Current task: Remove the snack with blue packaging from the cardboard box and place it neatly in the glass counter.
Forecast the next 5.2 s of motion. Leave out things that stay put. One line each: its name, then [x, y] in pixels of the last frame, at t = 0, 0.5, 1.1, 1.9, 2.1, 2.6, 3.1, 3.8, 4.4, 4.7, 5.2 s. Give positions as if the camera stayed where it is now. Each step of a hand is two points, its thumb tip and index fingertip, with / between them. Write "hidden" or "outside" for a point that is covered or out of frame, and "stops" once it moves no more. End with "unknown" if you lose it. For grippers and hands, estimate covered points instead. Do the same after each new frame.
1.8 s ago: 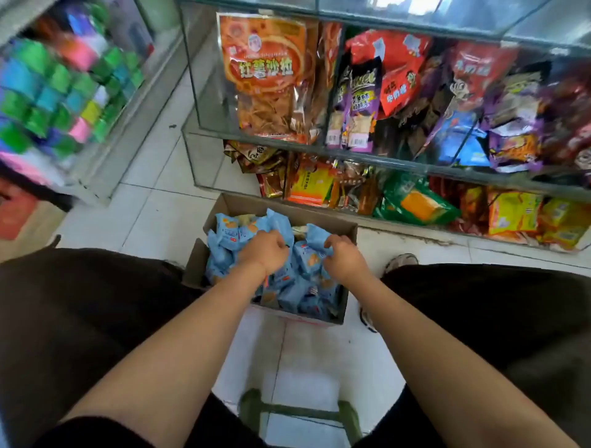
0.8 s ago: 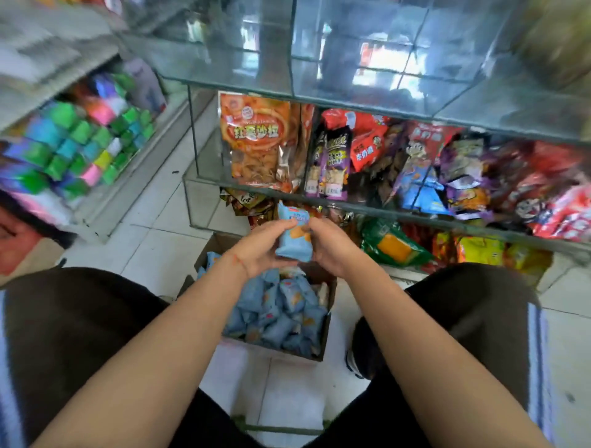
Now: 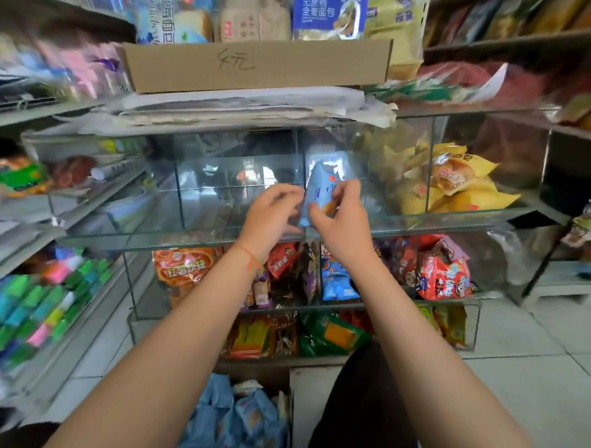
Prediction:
light blue snack packet: [319, 192] [334, 168] [310, 164] stops
light blue snack packet: hidden hidden hidden hidden hidden hidden hidden [246, 410] [228, 375] [234, 311] [312, 193]
light blue snack packet: hidden hidden hidden hidden hidden hidden hidden [208, 417] [200, 387] [180, 321] [275, 207]
left hand: [296, 198]/[302, 192] [307, 162]/[298, 153] [307, 173]/[299, 161] [314, 173]/[299, 160] [314, 173]/[299, 158] [315, 174]/[300, 154] [233, 332]/[224, 340] [210, 418]/[195, 410] [205, 370]/[209, 372] [187, 304]/[203, 308] [297, 191]/[307, 190]
right hand: [311, 205]/[332, 200] [324, 182]/[317, 178] [305, 172]/[302, 165] [313, 185]/[308, 176] [312, 186]/[303, 172] [318, 163]/[316, 165] [250, 305]/[251, 311] [217, 429]/[230, 433] [215, 372]/[225, 365] [237, 311]/[239, 302] [299, 200]/[312, 176]

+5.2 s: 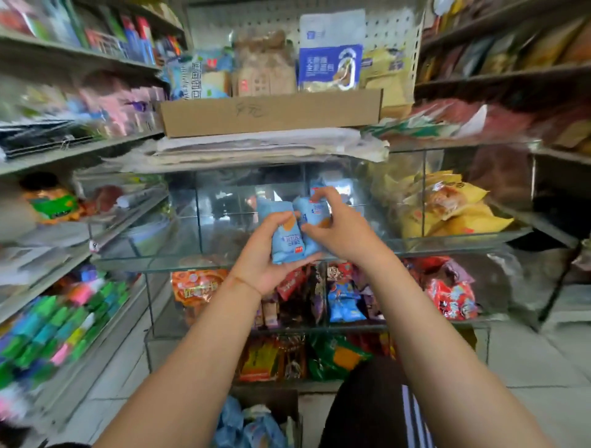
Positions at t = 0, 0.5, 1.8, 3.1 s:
light blue snack packet: [314, 220] [364, 197] [339, 187] [338, 190]
light blue snack packet: [282, 232] [353, 217] [348, 238] [357, 215]
left hand: [300, 218]/[309, 217] [359, 229]/[354, 194] [338, 242]/[337, 225] [345, 244]/[335, 235]
right hand: [303, 226]/[314, 205] [365, 202]/[367, 190] [336, 198]/[334, 188] [340, 201]/[354, 192]

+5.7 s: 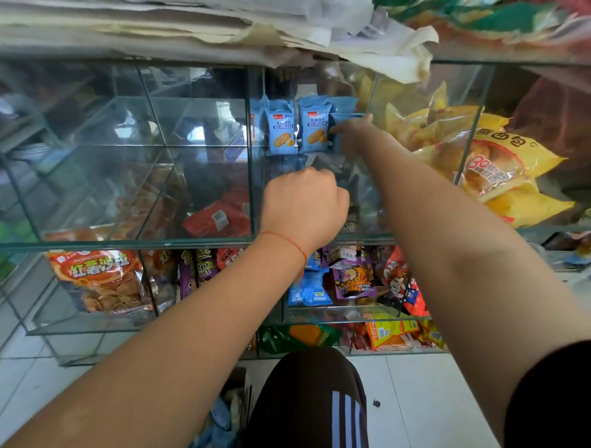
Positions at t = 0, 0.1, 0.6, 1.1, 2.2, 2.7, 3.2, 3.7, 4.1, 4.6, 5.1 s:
light blue snack packet: [344, 129] [342, 130] [346, 171] [316, 151] [283, 138] [283, 139] stops
light blue snack packet: hidden hidden hidden hidden hidden hidden hidden hidden hidden [181, 429] [192, 410]
left hand: [332, 178]/[320, 191] [334, 177]/[321, 192] [324, 182]/[312, 202] [327, 182]/[313, 205] [332, 180]/[322, 199] [327, 184]/[314, 204] [328, 182]/[315, 202] [330, 179]/[315, 199] [256, 308]/[242, 318] outside [136, 435]/[116, 435]
right hand: [338, 149]/[335, 133] [343, 144]/[336, 132] [344, 163]/[337, 145] [313, 151]/[318, 140] [274, 151]/[290, 148] [287, 147]/[292, 149] [290, 149]/[293, 150] [295, 145]/[302, 145] [248, 230]/[253, 255] [179, 434]/[185, 439] [173, 429]/[203, 402]

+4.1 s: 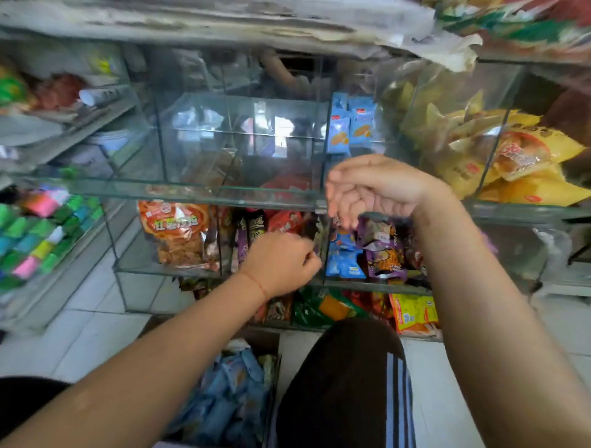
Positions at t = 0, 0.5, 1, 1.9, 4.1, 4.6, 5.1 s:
light blue snack packet: hidden [225, 372] [229, 365] [220, 367] [370, 123] [375, 123] [389, 115]
light blue snack packet: hidden hidden [178, 373] [199, 385] [350, 157] [359, 155] [368, 138]
left hand: [315, 252]/[302, 261] [191, 382]/[181, 394] [185, 375]/[168, 374] [202, 358]/[208, 368] [361, 173]/[364, 165] [354, 166]/[364, 154] [369, 131]/[356, 125]
right hand: [326, 178]/[328, 197] [224, 376]/[228, 381] [214, 378]/[238, 361] [205, 362]/[219, 365] [366, 133]/[350, 125] [374, 125]/[373, 111] [371, 115]/[370, 137]

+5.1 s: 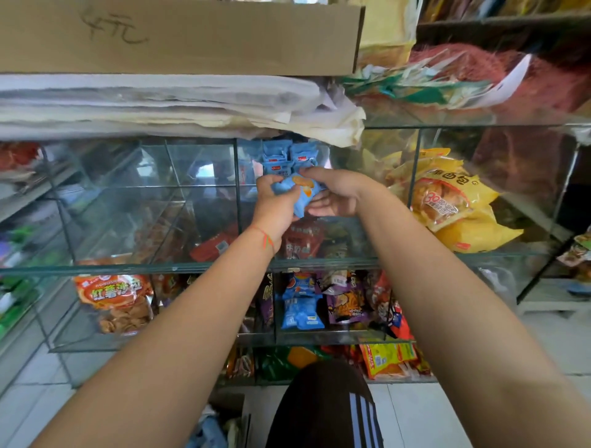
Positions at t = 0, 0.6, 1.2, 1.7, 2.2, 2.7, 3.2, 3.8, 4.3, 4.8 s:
light blue snack packet: [298, 192] [332, 156] [327, 157] [332, 159] [335, 174] [335, 166] [338, 168] [333, 166] [330, 175] [330, 175]
left hand: [297, 186]/[284, 181] [308, 216]/[302, 203] [312, 225]/[311, 205] [312, 224]/[309, 204] [310, 231]/[308, 209] [312, 224]/[308, 207] [311, 225]/[307, 212] [310, 226]/[306, 212] [243, 288]/[230, 307] [134, 441]/outside
right hand: [297, 171]/[302, 190] [333, 159]/[341, 153] [339, 160]/[338, 150] [335, 169]/[338, 155] [333, 185]/[331, 169] [326, 186]/[328, 172] [327, 180]/[325, 170] [327, 184]/[322, 173] [274, 241]/[265, 256] [164, 411]/[164, 422]

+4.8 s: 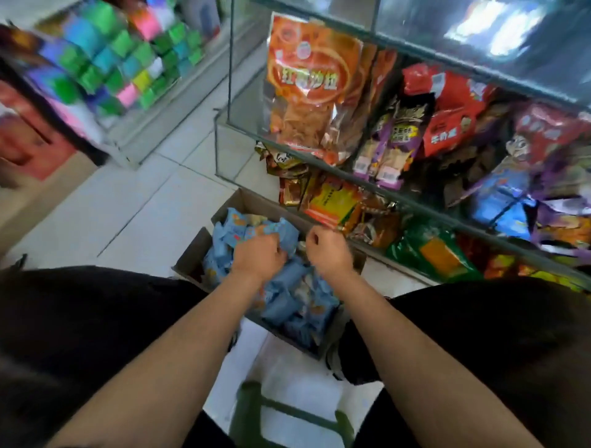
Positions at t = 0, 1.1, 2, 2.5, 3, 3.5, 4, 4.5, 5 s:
light blue snack packet: hidden hidden [267, 218] hidden hidden outside outside outside outside
light blue snack packet: hidden [276, 276] [251, 225] [444, 126] outside outside outside outside outside
left hand: [281, 247]/[274, 251] [286, 266]/[287, 269] [259, 194]/[274, 209] [529, 76]/[480, 73] unknown
right hand: [312, 236]/[309, 245] [298, 261]/[298, 270] [282, 207]/[284, 215] [553, 103]/[537, 30] unknown

